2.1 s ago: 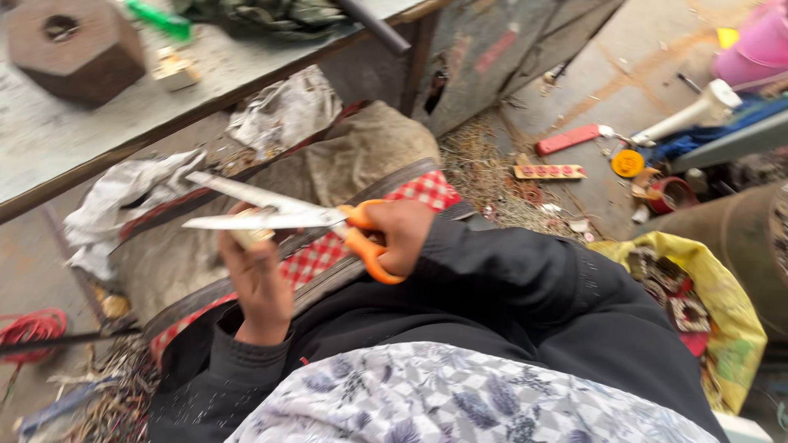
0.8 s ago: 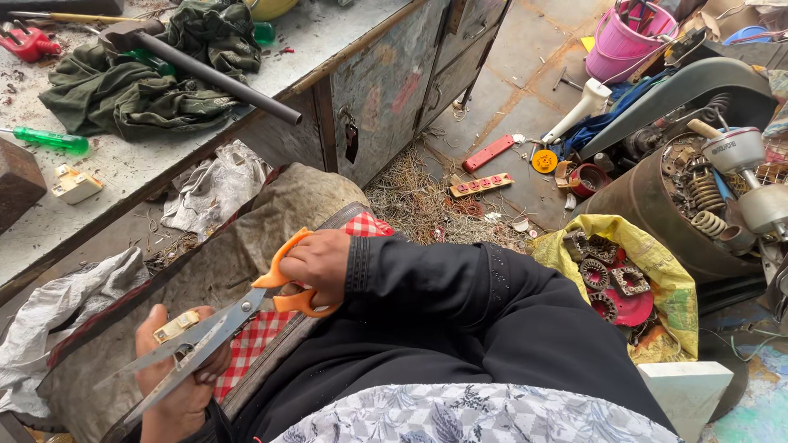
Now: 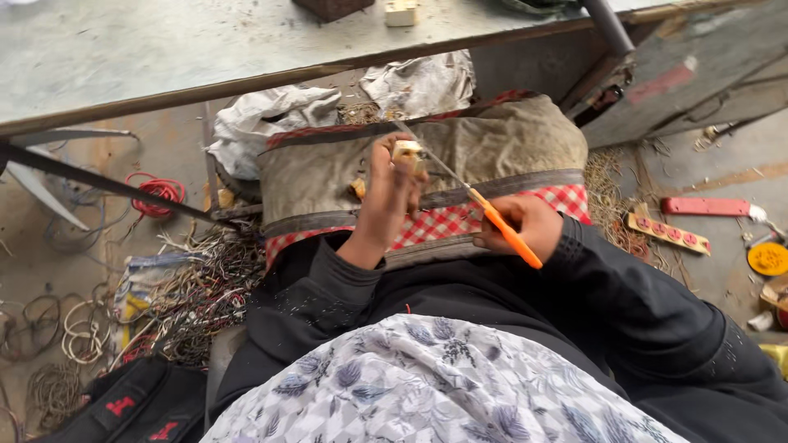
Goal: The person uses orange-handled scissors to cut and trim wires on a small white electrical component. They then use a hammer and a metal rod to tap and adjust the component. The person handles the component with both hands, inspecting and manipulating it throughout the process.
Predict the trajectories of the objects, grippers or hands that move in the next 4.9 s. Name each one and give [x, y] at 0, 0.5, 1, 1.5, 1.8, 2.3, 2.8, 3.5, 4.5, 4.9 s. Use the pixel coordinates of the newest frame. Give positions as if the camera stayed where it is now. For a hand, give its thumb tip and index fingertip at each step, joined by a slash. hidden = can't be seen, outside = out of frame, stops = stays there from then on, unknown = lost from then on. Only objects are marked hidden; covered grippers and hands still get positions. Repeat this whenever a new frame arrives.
orange-handled scissors: [473, 194] [455, 202] [447, 205] [448, 214] [456, 195] [482, 181] [521, 197] [531, 201] [436, 190] [404, 198]
small white electrical component: [406, 153] [395, 155] [391, 159] [397, 166] [396, 162] [429, 160] [462, 177] [475, 173] [387, 157] [359, 156]
left hand: [400, 163]/[412, 144] [385, 168]/[401, 151] [370, 167]/[402, 163] [375, 158]/[401, 174] [372, 159]/[405, 155] [401, 149]/[444, 137] [459, 187]/[484, 156] [474, 189]/[487, 173] [360, 164]/[406, 160] [335, 159]/[374, 160]
right hand: [481, 246]/[486, 237] [463, 255]/[480, 250] [455, 254]/[481, 249] [460, 267]/[470, 260] [468, 242]/[493, 216] [485, 221]/[514, 191] [517, 264]/[542, 203] [526, 225]/[563, 216] [446, 211]/[468, 213] [420, 226]/[424, 228]

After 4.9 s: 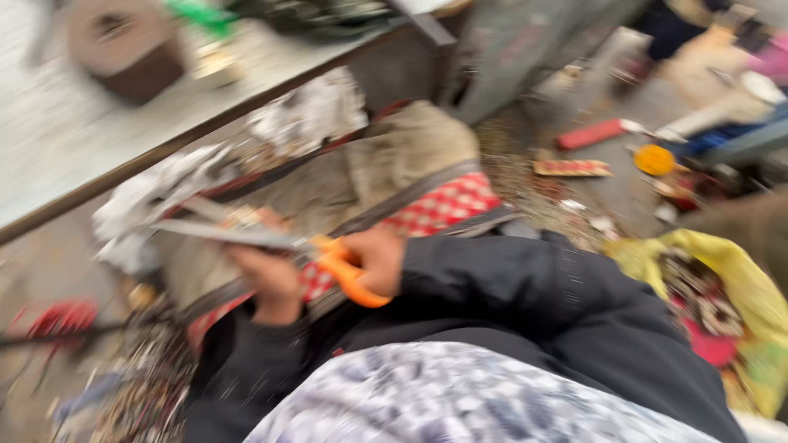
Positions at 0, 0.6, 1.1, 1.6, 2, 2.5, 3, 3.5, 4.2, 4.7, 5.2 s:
orange-handled scissors: [305, 246] [295, 259] [322, 245] [344, 245] [359, 214] [364, 220] [380, 211] [388, 203] [354, 243] [357, 251] [361, 248]
small white electrical component: [244, 221] [235, 227] [233, 218] [260, 209] [259, 220] [277, 235] [281, 224] [299, 209] [269, 222] [269, 215] [231, 221]
left hand: [217, 234]/[262, 220] [219, 235]/[242, 227] [247, 232]/[235, 207] [283, 215]/[260, 196] [268, 244]/[275, 204] [259, 247]/[284, 210] [260, 207]/[320, 217] [261, 205]/[334, 217] [237, 227]/[283, 217] [256, 215]/[284, 210] [192, 225]/[246, 215]
right hand: [329, 269]/[336, 268] [328, 316]/[339, 307] [339, 295]/[349, 284] [351, 290]/[361, 287] [370, 250]/[396, 243] [371, 243]/[397, 239] [396, 228]/[409, 214] [398, 214]/[422, 206] [367, 299]/[383, 291] [376, 300]/[388, 296] [393, 302]/[389, 286]

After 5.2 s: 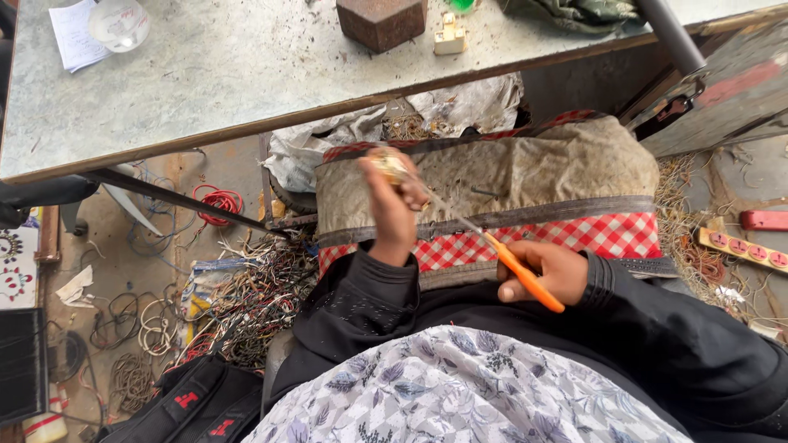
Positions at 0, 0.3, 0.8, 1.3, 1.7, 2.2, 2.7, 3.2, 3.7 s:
orange-handled scissors: [480, 233] [513, 202] [510, 217] [506, 218] [495, 226] [502, 209] [548, 171] [540, 48] outside
small white electrical component: [390, 170] [354, 155] [412, 187] [471, 199] [464, 200] [470, 193] [339, 155] [398, 158] hidden
left hand: [362, 163]/[401, 169] [329, 157]/[364, 148] [381, 178]/[441, 157] [453, 205]/[488, 166] [462, 220]/[471, 181] [469, 209]/[471, 169] [335, 167]/[337, 136] [390, 167]/[400, 142] [475, 197]/[478, 183]
right hand: [503, 294]/[501, 278] [522, 272]/[515, 249] [531, 268]/[542, 221] [514, 284]/[526, 216] [500, 291]/[506, 254] [500, 285]/[511, 213] [549, 234]/[556, 208] [553, 80]/[570, 61] [539, 252]/[541, 239]

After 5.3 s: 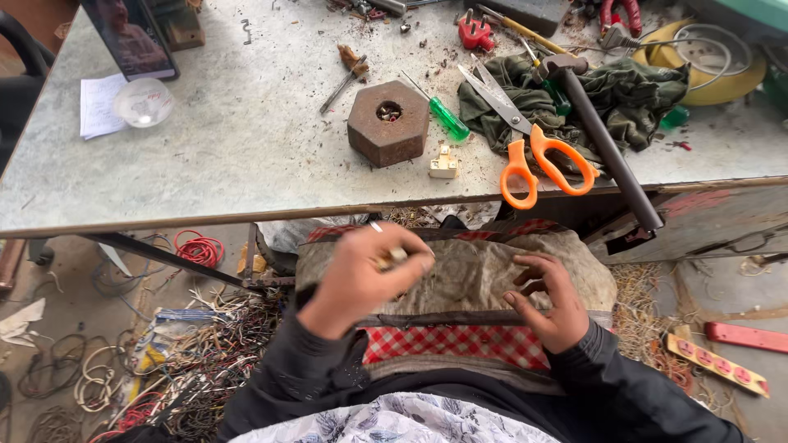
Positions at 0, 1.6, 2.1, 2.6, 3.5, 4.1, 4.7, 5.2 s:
orange-handled scissors: [517, 122] [517, 122] [517, 122] [517, 122] [517, 122] [517, 122] [519, 150] [530, 302]
small white electrical component: [393, 257] hidden [283, 5] [325, 93] [384, 340] [415, 365] [386, 384] [357, 336]
right hand: [509, 297]/[518, 260] [488, 318]/[478, 307] [496, 311]/[483, 303] [480, 306]/[472, 289] [504, 352]/[514, 322] [527, 222]/[547, 195] [523, 214]/[554, 188] [518, 372]/[534, 342]

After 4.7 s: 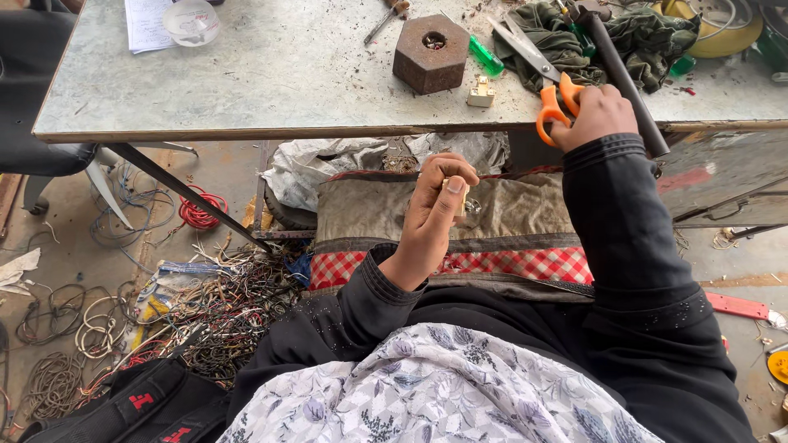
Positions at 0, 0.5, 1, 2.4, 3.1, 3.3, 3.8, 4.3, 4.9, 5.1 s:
orange-handled scissors: [549, 71] [561, 183] [503, 227] [502, 240] [515, 234] [514, 232] [505, 219] [499, 222] [490, 222] [503, 217]
small white electrical component: [463, 199] [427, 182] [442, 201] [482, 212] [486, 229] [486, 223] [478, 189] [469, 185] stops
left hand: [451, 183]/[469, 183] [403, 155]/[433, 168] [412, 180]/[457, 183] [483, 231]/[491, 196] [470, 197]/[513, 220] [476, 205]/[507, 218] [473, 197]/[489, 178] [486, 212]/[474, 162] [473, 199]/[459, 170] [462, 208]/[464, 172]
right hand: [552, 122]/[581, 99] [552, 232]/[567, 207] [503, 273]/[537, 229] [494, 288]/[509, 265] [529, 247]/[565, 230] [523, 260]/[550, 234] [495, 268]/[520, 248] [490, 281]/[504, 263] [487, 273]/[499, 268] [497, 264]/[511, 252]

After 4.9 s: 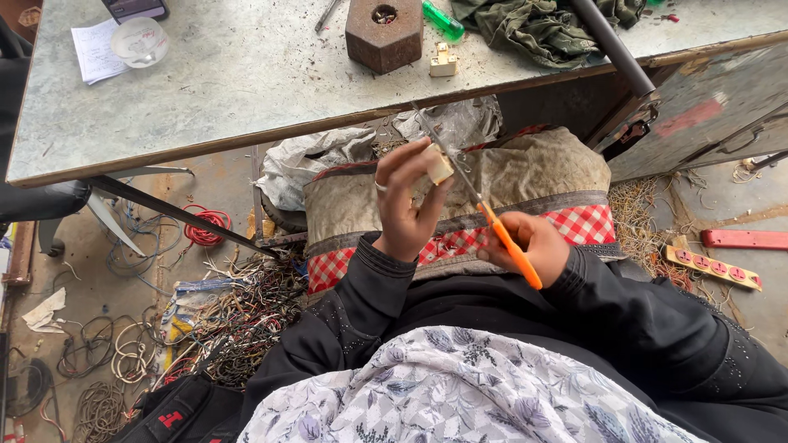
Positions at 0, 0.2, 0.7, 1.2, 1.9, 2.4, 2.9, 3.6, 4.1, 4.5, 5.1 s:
orange-handled scissors: [479, 202] [491, 194] [488, 208] [509, 218] [536, 90] outside stops
small white electrical component: [438, 166] [439, 170] [422, 192] [446, 207] [370, 126] [437, 162] [440, 170] [466, 175] [433, 181] [455, 193] [460, 189]
left hand: [451, 182]/[430, 155] [439, 194]/[440, 154] [398, 176]/[445, 199] [450, 177]/[471, 231] [371, 144]/[364, 116] [456, 188]/[437, 138] [448, 182]/[452, 145] [477, 194]/[472, 144] [425, 171]/[445, 175] [441, 174]/[452, 197] [477, 193]/[471, 170]
right hand: [483, 254]/[496, 248] [491, 244]/[505, 230] [501, 236]/[530, 230] [528, 226]/[561, 217] [541, 138]/[556, 117] [480, 141]/[480, 111] [470, 185]/[469, 153] [500, 164]/[499, 158] [484, 204]/[476, 161] [485, 204]/[468, 171] [484, 197]/[479, 218]

